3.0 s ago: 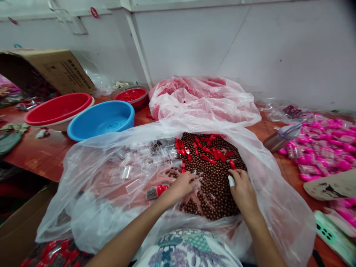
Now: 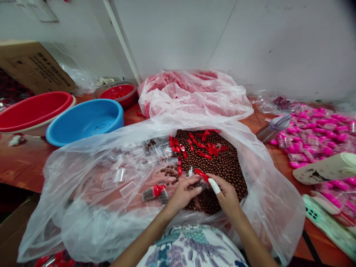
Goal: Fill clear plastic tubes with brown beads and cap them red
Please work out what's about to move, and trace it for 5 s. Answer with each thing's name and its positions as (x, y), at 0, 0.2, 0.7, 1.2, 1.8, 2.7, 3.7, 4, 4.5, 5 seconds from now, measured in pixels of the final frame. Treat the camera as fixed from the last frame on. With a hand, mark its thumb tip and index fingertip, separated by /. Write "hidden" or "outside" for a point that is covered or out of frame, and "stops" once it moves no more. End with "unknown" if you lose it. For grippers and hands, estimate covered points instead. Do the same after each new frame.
clear plastic tube: (202, 185) (202, 185) (197, 190) (190, 185) (192, 189) (192, 189) (193, 189) (195, 190) (191, 195) (191, 199)
red flip cap: (202, 175) (202, 173) (198, 181) (192, 175) (195, 180) (194, 180) (192, 179) (195, 179) (191, 185) (192, 190)
left hand: (203, 189)/(203, 179) (203, 187)/(202, 176) (190, 172)/(203, 174) (183, 170)/(196, 170) (187, 173)/(201, 174) (187, 174)/(197, 170) (183, 174)/(194, 166) (181, 173)/(194, 165) (191, 176)/(198, 171) (192, 183)/(195, 175)
right hand: (214, 184)/(206, 174) (204, 192)/(204, 172) (196, 197)/(196, 178) (220, 183)/(210, 179) (209, 183)/(198, 175) (205, 183)/(201, 177) (197, 197)/(195, 177) (199, 196)/(199, 176) (195, 203)/(196, 176) (196, 202)/(191, 184)

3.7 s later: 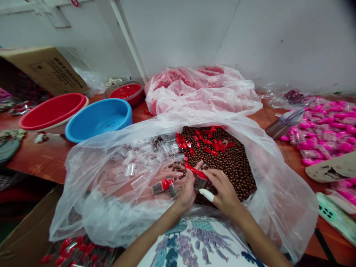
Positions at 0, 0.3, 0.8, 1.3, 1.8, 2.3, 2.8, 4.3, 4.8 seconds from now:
clear plastic tube: (200, 183) (202, 184) (198, 189) (198, 193) (174, 190) (174, 183) stops
red flip cap: (199, 174) (202, 174) (198, 179) (199, 184) (172, 181) (177, 174) stops
clear plastic tube: hidden hidden hidden hidden hidden (178, 159) (200, 166) (220, 173) (216, 175)
left hand: (190, 168)/(200, 161) (188, 168)/(201, 160) (198, 170)/(205, 166) (199, 177)/(201, 170) (174, 163)/(177, 158) (181, 162)/(185, 150) (202, 169)/(202, 164) (220, 179)/(217, 171) (214, 180)/(216, 172)
right hand: (204, 190)/(202, 172) (206, 190)/(206, 170) (202, 197)/(203, 170) (203, 196)/(198, 179) (182, 201)/(175, 176) (208, 180)/(199, 177) (215, 155)/(208, 145) (231, 174)/(228, 165) (228, 174)/(225, 164)

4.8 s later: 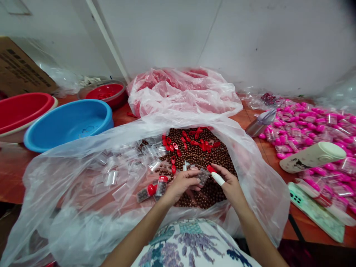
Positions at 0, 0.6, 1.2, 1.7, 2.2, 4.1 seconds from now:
clear plastic tube: (203, 177) (199, 177) (195, 180) (193, 186) (184, 185) (186, 193)
red flip cap: (210, 169) (208, 167) (200, 172) (195, 177) (190, 176) (187, 183)
left hand: (201, 181)/(203, 173) (195, 181)/(199, 172) (196, 182)/(198, 173) (189, 170)/(200, 172) (181, 169)/(194, 170) (184, 176)/(194, 176)
right hand: (214, 174)/(211, 164) (211, 171)/(208, 166) (206, 181)/(199, 168) (194, 190)/(194, 172) (211, 177)/(201, 174) (188, 197)/(186, 179)

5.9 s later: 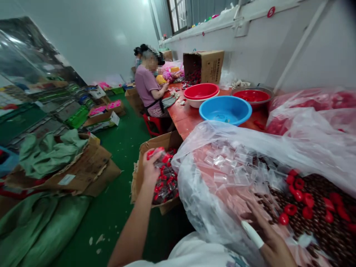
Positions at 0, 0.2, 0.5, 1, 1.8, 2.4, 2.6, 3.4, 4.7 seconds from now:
clear plastic tube: hidden hidden hidden (264, 184) outside outside outside outside outside
left hand: (161, 154)/(155, 149) (162, 151)/(152, 147) (220, 162)/(224, 160) (267, 189)/(267, 177) outside outside outside outside/(348, 266) outside
right hand: (246, 227)/(246, 203) (249, 228)/(248, 208) (251, 233)/(244, 217) outside/(323, 245) outside outside outside outside outside

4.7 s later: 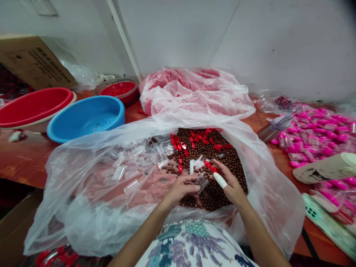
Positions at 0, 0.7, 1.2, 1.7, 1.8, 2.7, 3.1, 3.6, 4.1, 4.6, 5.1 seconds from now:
clear plastic tube: (202, 182) (202, 183) (201, 183) (200, 185) (200, 186) (204, 188) (205, 190) (206, 189) (206, 189) (204, 190) (199, 190)
red flip cap: (211, 168) (212, 171) (209, 171) (200, 175) (200, 176) (202, 177) (203, 178) (204, 179) (204, 178) (202, 179) (199, 181)
left hand: (201, 188)/(204, 181) (201, 189)/(202, 180) (201, 190)/(201, 180) (201, 190)/(202, 181) (201, 191)/(202, 181) (206, 194)/(207, 184) (207, 195)/(208, 184) (205, 194)/(205, 183) (206, 194)/(206, 182) (204, 194)/(203, 183) (200, 194)/(201, 188)
right hand: (216, 175)/(214, 161) (216, 179)/(214, 164) (212, 181)/(209, 168) (210, 186)/(204, 174) (209, 187)/(204, 175) (211, 186)/(210, 176) (212, 188)/(211, 177) (214, 183)/(208, 175) (212, 186)/(209, 177) (211, 188)/(207, 179) (209, 193)/(202, 184)

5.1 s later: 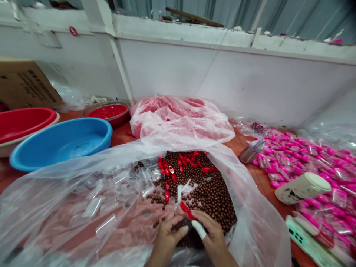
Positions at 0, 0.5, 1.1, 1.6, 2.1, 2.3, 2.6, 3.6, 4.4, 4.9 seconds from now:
clear plastic tube: (187, 224) (190, 220) (181, 234) (178, 236) (163, 232) (153, 231) stops
red flip cap: (187, 211) (187, 206) (181, 217) (178, 222) (162, 218) (153, 220) stops
clear plastic tube: hidden hidden hidden hidden hidden (148, 194) (153, 195) (185, 200) (207, 211) (205, 211)
red flip cap: hidden hidden hidden hidden hidden hidden (173, 183) (219, 217) (228, 208) (216, 202)
left hand: (189, 228)/(190, 220) (185, 219)/(187, 215) (178, 209)/(187, 214) (178, 214)/(183, 234) (149, 199)/(151, 190) (146, 199)/(150, 189) (152, 200)/(154, 183) (184, 201)/(185, 195) (204, 212)/(204, 204) (204, 216)/(204, 206)
right hand: (199, 227)/(191, 215) (187, 229)/(187, 205) (185, 240)/(182, 218) (186, 239)/(179, 219) (174, 234)/(166, 218) (178, 207)/(169, 201) (168, 198)/(164, 197) (224, 229)/(218, 215) (228, 219)/(228, 206) (219, 213)/(217, 201)

